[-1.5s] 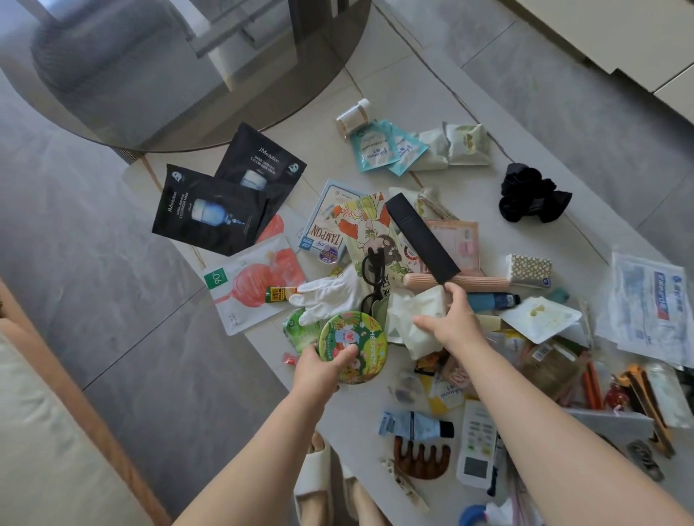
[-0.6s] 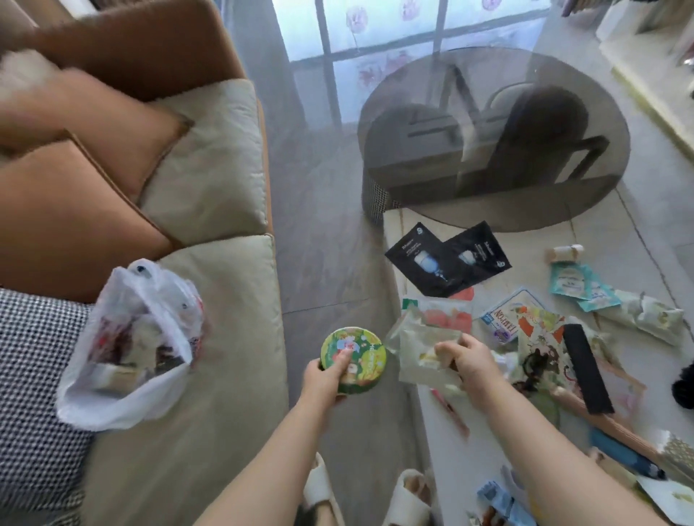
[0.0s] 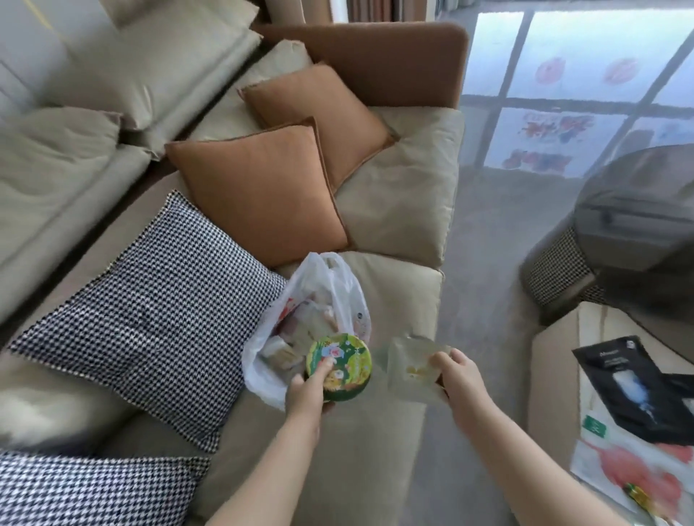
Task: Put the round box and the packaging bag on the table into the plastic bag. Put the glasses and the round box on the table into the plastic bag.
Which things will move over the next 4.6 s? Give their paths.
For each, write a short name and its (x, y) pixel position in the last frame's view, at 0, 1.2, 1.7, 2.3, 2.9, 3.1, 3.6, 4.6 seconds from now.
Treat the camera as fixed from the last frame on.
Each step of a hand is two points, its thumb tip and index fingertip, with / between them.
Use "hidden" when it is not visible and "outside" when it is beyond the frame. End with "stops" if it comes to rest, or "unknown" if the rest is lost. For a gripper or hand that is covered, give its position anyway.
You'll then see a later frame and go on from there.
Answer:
round green cartoon tin: (339, 365) (279, 368) stops
pale green snack packet: (416, 370) (313, 327) stops
left hand: (334, 361)/(326, 369) (307, 338)/(301, 326) (445, 387)/(438, 382) outside/(627, 525) outside outside outside outside
right hand: (431, 363)/(431, 364) (350, 330)/(348, 321) (485, 396)/(491, 392) outside outside outside outside outside

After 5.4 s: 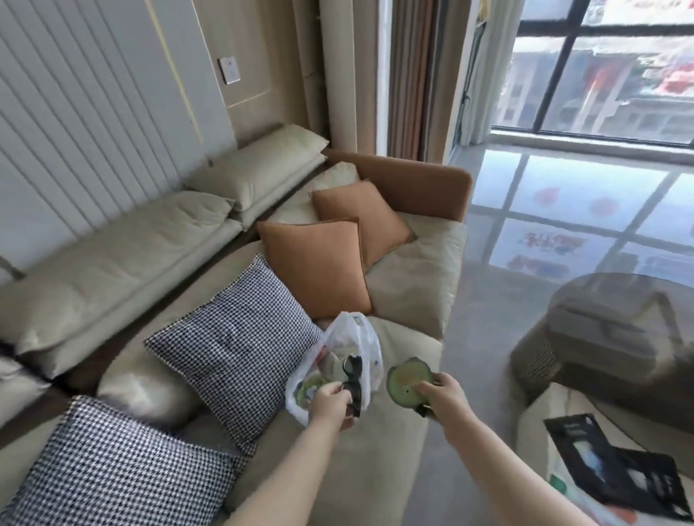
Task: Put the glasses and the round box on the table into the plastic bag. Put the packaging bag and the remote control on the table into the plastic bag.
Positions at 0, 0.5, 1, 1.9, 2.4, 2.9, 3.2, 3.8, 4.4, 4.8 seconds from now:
black glasses: (352, 385) (320, 378) (330, 367) (324, 367) stops
round avocado-green box: (410, 383) (359, 363) (346, 349) (337, 346) stops
left hand: (348, 403)/(358, 395) (314, 370)/(312, 364) (321, 354)/(320, 353) (366, 361)/(364, 366) (524, 452)/(509, 452) outside outside outside outside outside
right hand: (416, 390)/(416, 381) (362, 359)/(354, 355) (353, 337)/(354, 330) (403, 368)/(404, 372) (580, 490)/(579, 493) outside outside outside outside outside

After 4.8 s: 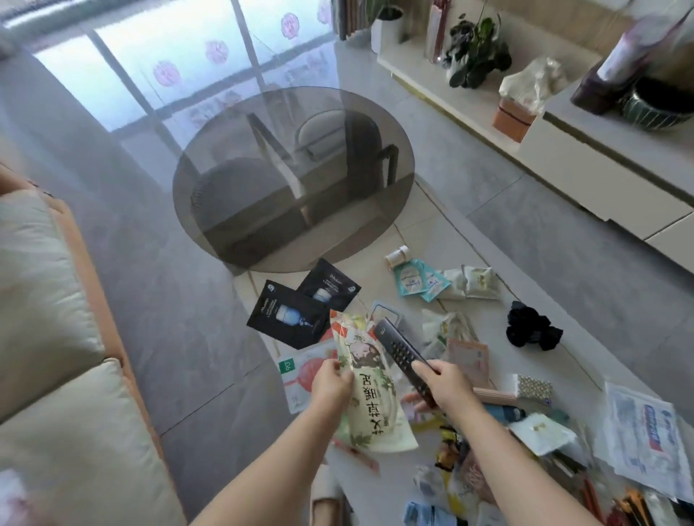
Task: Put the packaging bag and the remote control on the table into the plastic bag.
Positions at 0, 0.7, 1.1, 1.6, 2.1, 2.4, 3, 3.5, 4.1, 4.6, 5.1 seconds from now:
long green printed packaging bag: (369, 382) outside outside outside outside outside outside outside outside outside hidden
black remote control: (408, 361) (137, 453) outside outside outside outside outside outside outside outside hidden
white plastic bag: (11, 499) (11, 499) (11, 499) (11, 499) (11, 499) (11, 499) outside outside outside stops
left hand: (348, 367)/(347, 366) outside outside outside outside outside outside outside outside outside (217, 417)/(221, 421)
right hand: (414, 365)/(410, 373) (75, 502)/(84, 501) outside outside outside outside outside outside outside (75, 497)/(108, 468) (302, 393)/(314, 384)

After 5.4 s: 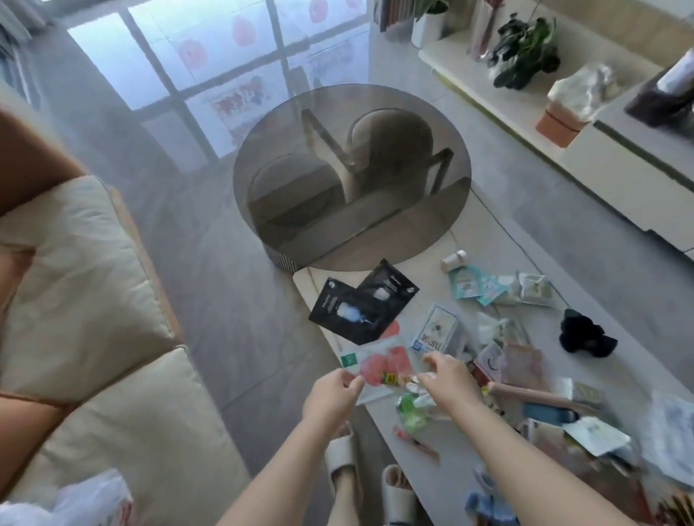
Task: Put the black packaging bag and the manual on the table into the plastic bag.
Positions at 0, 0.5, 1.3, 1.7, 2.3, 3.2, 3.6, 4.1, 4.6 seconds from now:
black face mask packets: (363, 304) (363, 304) (371, 313) (384, 308) (388, 313) (313, 369) (318, 360) (318, 356) (295, 358)
white and pink mask packets: (377, 367) (377, 367) (377, 367) (377, 367) (377, 367) (377, 366) (376, 325) (373, 311) (374, 305)
left hand: (361, 372)/(357, 378) (343, 337)/(338, 336) (330, 305)/(324, 303) (341, 294)/(336, 278) (365, 292)/(365, 295) (306, 365)/(303, 362) (310, 355)/(309, 350) (310, 351)/(309, 348) (278, 362)/(279, 364)
right hand: (419, 371)/(424, 357) (389, 336)/(394, 324) (368, 307)/(375, 292) (401, 301)/(401, 298) (403, 314)/(402, 310) (380, 358)/(376, 335) (384, 321)/(393, 311) (382, 311)/(391, 307) (385, 304)/(388, 295)

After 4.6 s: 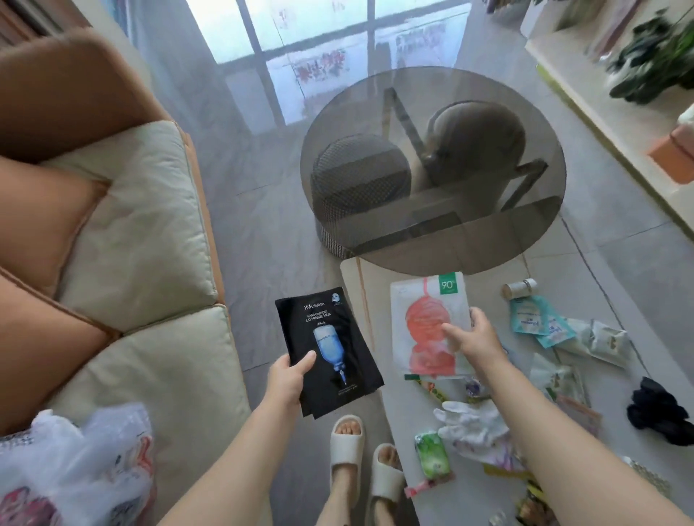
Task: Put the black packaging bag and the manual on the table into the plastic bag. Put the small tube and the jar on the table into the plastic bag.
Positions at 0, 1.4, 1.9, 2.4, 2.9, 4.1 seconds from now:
black face mask packets: (329, 350) outside outside outside outside hidden
white and pink mask packets: (430, 323) outside outside (54, 522) outside outside
left hand: (316, 354)/(315, 356) outside outside outside outside outside
right hand: (442, 324)/(447, 315) outside outside/(18, 506) (32, 504)/(33, 491) outside outside

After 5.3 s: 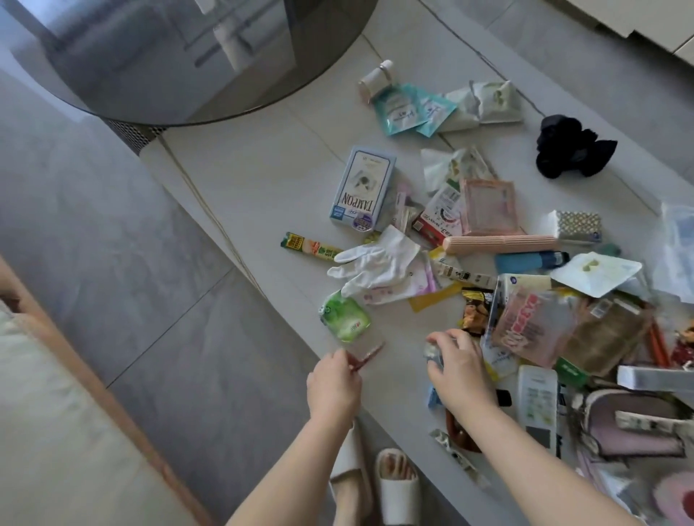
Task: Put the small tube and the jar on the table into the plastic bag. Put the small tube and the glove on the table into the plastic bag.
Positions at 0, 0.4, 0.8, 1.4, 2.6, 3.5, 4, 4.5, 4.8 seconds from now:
small pink tube: (367, 357) (334, 304) (338, 304) (244, 377) outside hidden hidden hidden hidden
small bright green packet: (345, 317) (345, 317) (357, 323) (279, 401) outside hidden hidden hidden hidden
small clear jar: (436, 354) (426, 340) (421, 340) (361, 369) hidden hidden hidden hidden hidden
left hand: (347, 366)/(352, 359) (335, 329)/(333, 324) (353, 324)/(332, 315) (276, 398)/(262, 403) outside outside outside (215, 335)/(227, 340) (300, 261)/(300, 268)
right hand: (433, 356)/(428, 336) (420, 343)/(417, 324) (414, 341)/(417, 320) (337, 391)/(359, 337) unknown

